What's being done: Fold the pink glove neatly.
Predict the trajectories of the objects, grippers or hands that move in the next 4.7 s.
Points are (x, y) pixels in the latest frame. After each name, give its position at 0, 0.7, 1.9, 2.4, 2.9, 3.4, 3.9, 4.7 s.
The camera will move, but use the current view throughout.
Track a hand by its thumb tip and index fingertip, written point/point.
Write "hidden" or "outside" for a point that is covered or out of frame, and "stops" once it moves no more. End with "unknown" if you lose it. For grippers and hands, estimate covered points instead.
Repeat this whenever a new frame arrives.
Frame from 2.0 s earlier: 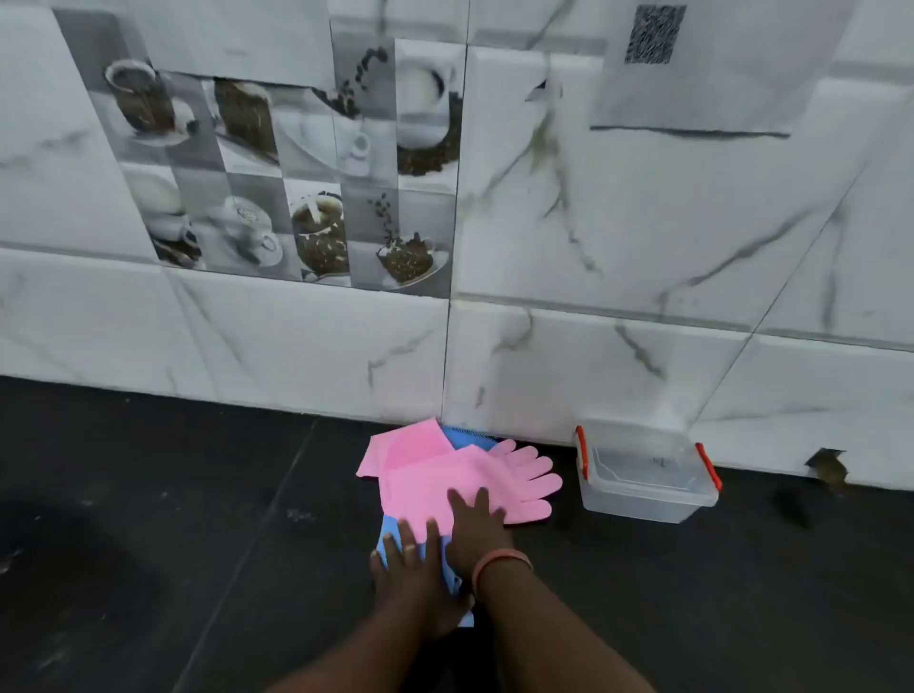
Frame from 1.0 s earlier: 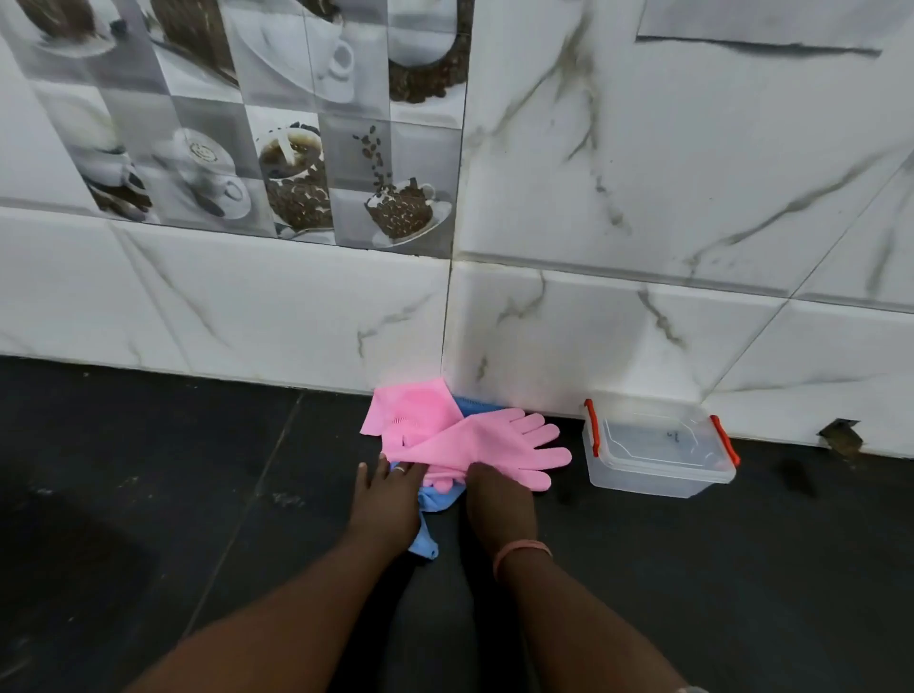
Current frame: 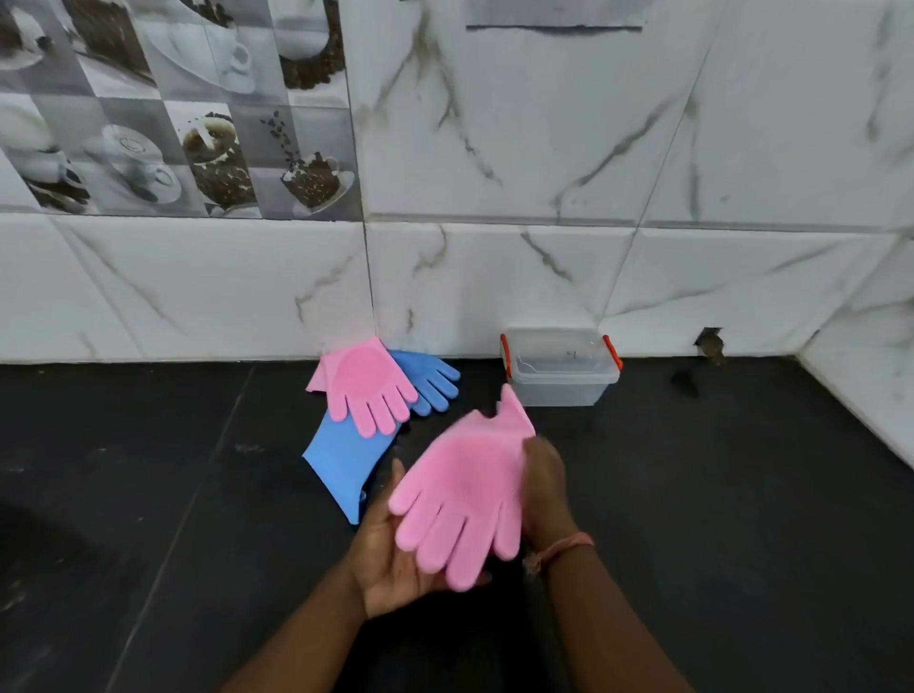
pink silicone glove: (467, 486) (469, 572) (498, 581) (539, 573) (536, 572) (551, 612) stops
pink silicone glove: (364, 381) (364, 381) (364, 381) (364, 381) (364, 381) (364, 381) (352, 374) (451, 509)
left hand: (413, 465)/(462, 485) (417, 554)/(408, 539) (479, 589)/(460, 531) (464, 575)/(453, 529) (436, 560)/(425, 515) (359, 472)/(365, 463) (320, 473)/(328, 455) (435, 455)/(437, 448)
right hand: (519, 436)/(501, 440) (511, 582)/(510, 588) (542, 570)/(579, 534) (539, 546)/(553, 504) (526, 533)/(556, 496) (374, 461)/(379, 459) (367, 372)/(361, 374) (478, 524)/(470, 512)

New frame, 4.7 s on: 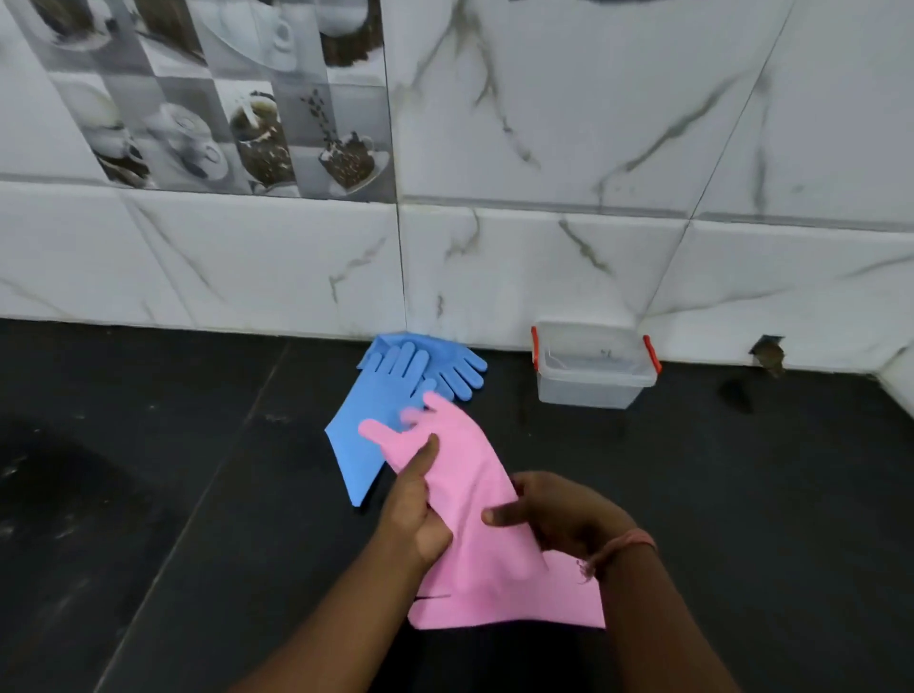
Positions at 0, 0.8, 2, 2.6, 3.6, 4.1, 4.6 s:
pink silicone glove: (464, 500) (482, 548) (495, 561) (502, 550) (505, 548) (499, 549) (497, 548)
left hand: (445, 443)/(450, 437) (403, 527)/(413, 516) (401, 526)/(406, 522) (418, 506)/(413, 500) (414, 504)/(404, 506) (393, 511)/(385, 506) (392, 506)/(381, 498)
right hand: (482, 518)/(476, 504) (572, 546)/(566, 542) (594, 535)/(602, 546) (615, 530)/(615, 529) (611, 526)/(599, 543) (607, 534)/(613, 544) (602, 536)/(611, 536)

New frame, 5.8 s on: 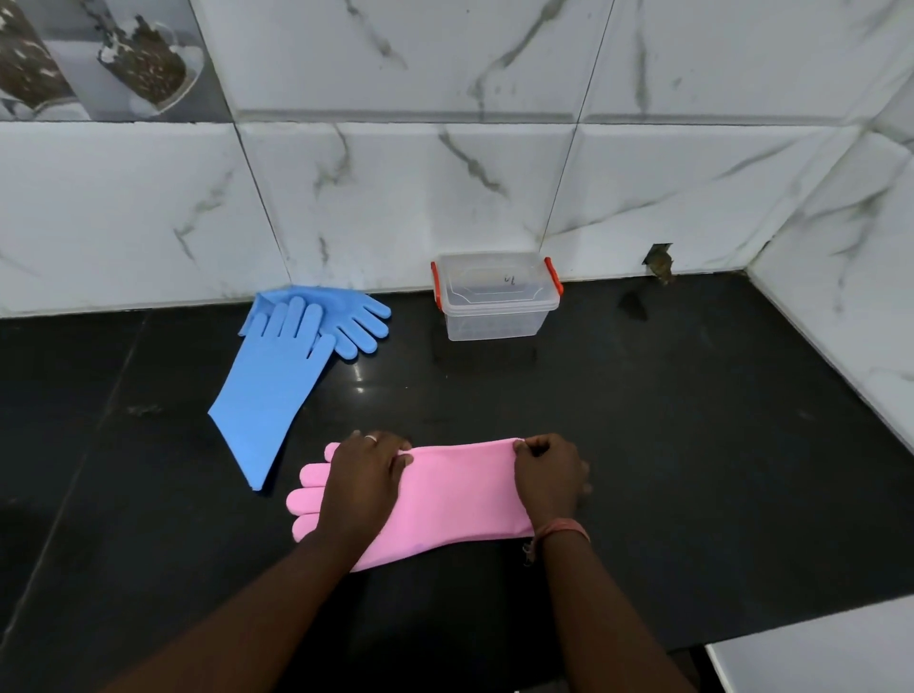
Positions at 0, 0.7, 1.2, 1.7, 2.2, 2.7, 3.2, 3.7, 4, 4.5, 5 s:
pink silicone glove: (361, 590) (361, 590) (361, 590) (258, 538) (291, 528) (489, 457) (512, 500) (498, 487) (495, 480) (497, 500) (486, 524)
pink silicone glove: (443, 496) (431, 493) (411, 495) (394, 493) (394, 485) (494, 451) (501, 496) (487, 491) (485, 489) (491, 502) (487, 521)
left hand: (399, 455)/(408, 454) (408, 504)/(388, 449) (345, 483)/(297, 449) (330, 501)/(318, 490) (342, 470)/(328, 460) (528, 449)/(492, 425) (493, 498)/(479, 440) (498, 504)/(487, 441) (507, 550)/(483, 455) (481, 462)/(475, 429) (483, 488)/(485, 491)
right hand: (526, 443)/(524, 447) (479, 462)/(489, 431) (461, 464)/(475, 423) (401, 488)/(417, 433) (403, 478)/(415, 433) (530, 437)/(467, 435) (537, 464)/(545, 453) (508, 465)/(518, 427) (502, 464)/(515, 431) (571, 504)/(598, 490) (580, 542)/(592, 523)

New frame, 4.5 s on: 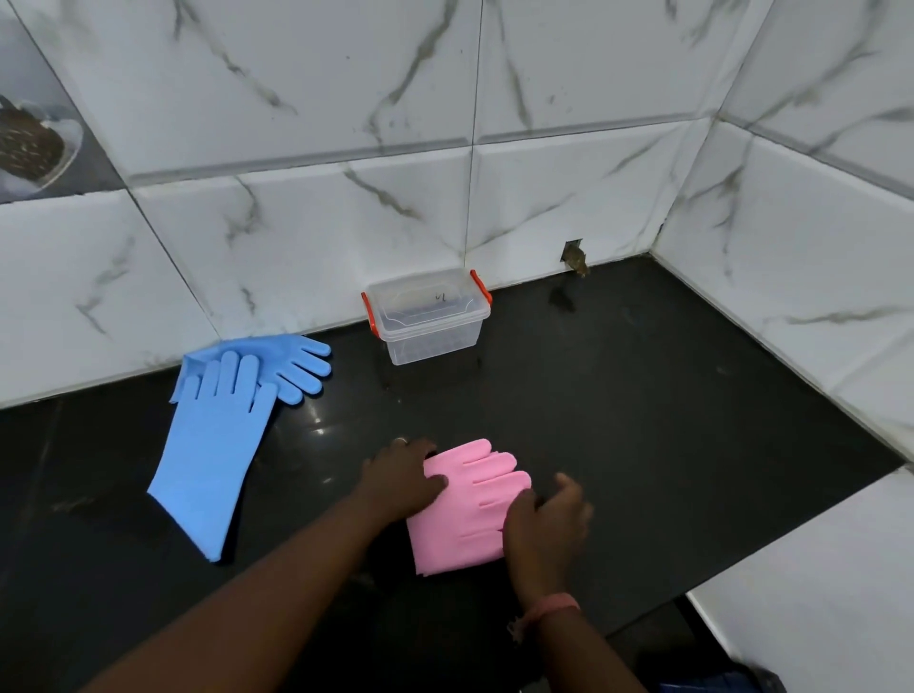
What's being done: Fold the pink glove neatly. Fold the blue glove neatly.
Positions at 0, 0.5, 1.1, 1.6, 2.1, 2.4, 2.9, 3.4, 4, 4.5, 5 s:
pink silicone glove: (461, 510) (457, 530) (451, 475) (461, 432) (452, 422) (471, 417) stops
pink silicone glove: (461, 514) (460, 534) (454, 478) (464, 434) (454, 424) (475, 419) stops
blue silicone glove: (211, 449) (211, 449) (211, 449) (211, 449) (211, 449) (211, 449) (242, 485) (276, 560) (318, 562) (310, 558) (329, 556)
left hand: (443, 477)/(433, 447) (448, 502)/(453, 504) (440, 464)/(444, 458) (425, 413)/(429, 411) (412, 396)/(403, 401) (307, 445)/(269, 424) (170, 476)/(201, 475) (159, 555)/(204, 554) (181, 575)/(163, 549) (279, 572)/(262, 521) (285, 560)/(247, 516)
right hand: (534, 497)/(556, 478) (548, 531)/(557, 511) (482, 449)/(477, 443) (498, 392)/(494, 417) (480, 381)/(496, 378) (347, 423)/(352, 431) (254, 432)/(254, 460) (333, 503)/(343, 506) (403, 533)/(433, 522) (320, 552)/(344, 489) (273, 457)/(278, 441)

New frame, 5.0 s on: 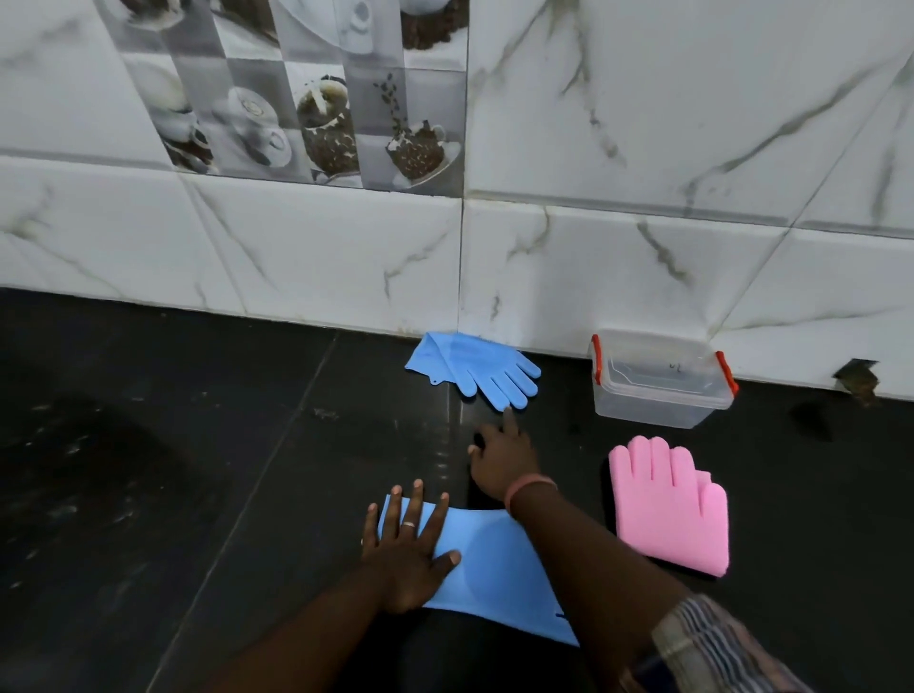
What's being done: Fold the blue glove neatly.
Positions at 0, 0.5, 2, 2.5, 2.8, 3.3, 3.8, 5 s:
blue silicone glove: (476, 366) (463, 368) (490, 554) (489, 546) (481, 552) stops
left hand: (458, 547)/(440, 491) (455, 547)/(441, 490) (407, 505)/(407, 523) (400, 502)/(410, 511) (390, 519)/(395, 532) (392, 526)/(387, 523) (454, 549)/(447, 503) (359, 541)/(364, 515)
right hand: (473, 450)/(477, 437) (486, 399)/(484, 394) (570, 581)/(586, 561) (591, 563)/(605, 549) (584, 562)/(599, 548) (614, 570)/(623, 559) (540, 544)/(547, 515) (499, 546)/(508, 509)

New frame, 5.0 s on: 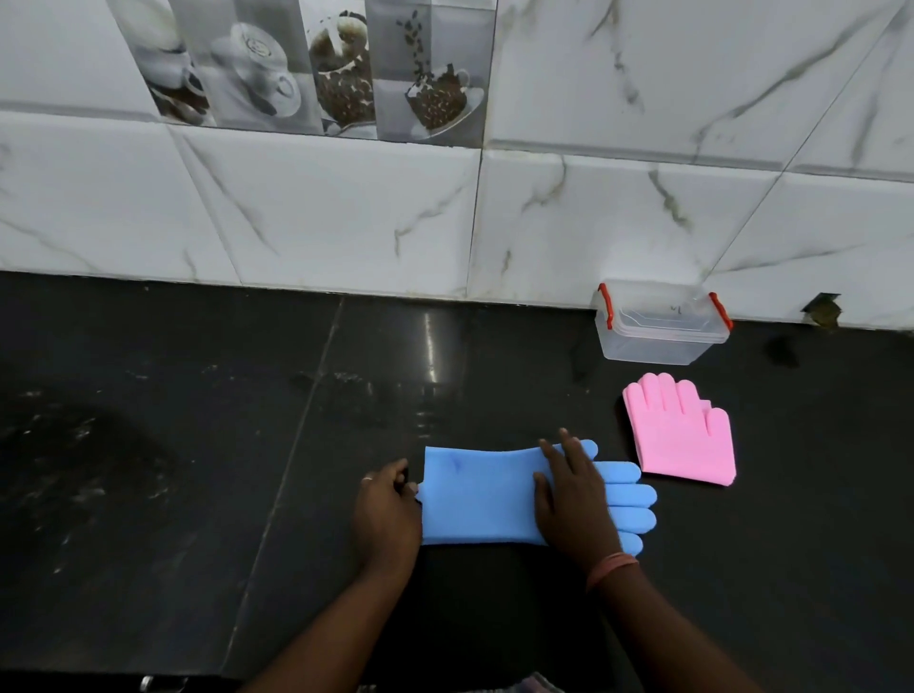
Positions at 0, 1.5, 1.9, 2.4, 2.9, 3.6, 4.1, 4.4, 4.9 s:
blue silicone glove: hidden (582, 497) (602, 507) (589, 499) (592, 497) (581, 499) (642, 393) (625, 423) (606, 433)
blue silicone glove: (511, 496) (575, 490) (592, 500) (581, 493) (584, 491) (574, 493) (630, 398) (613, 429) (597, 439)
left hand: (409, 490)/(408, 466) (591, 473)/(587, 465) (594, 482)/(599, 466) (559, 464)/(563, 440) (574, 454)/(572, 456) (578, 465)/(570, 463) (665, 455)/(663, 425) (584, 373)/(565, 388) (585, 400)/(578, 410)
right hand: (541, 480)/(545, 447) (601, 433)/(550, 443) (602, 475)/(603, 468) (617, 484)/(627, 444) (598, 492)/(613, 448) (615, 484)/(604, 467) (669, 373)/(630, 381) (651, 397)/(622, 390) (620, 409)/(628, 406)

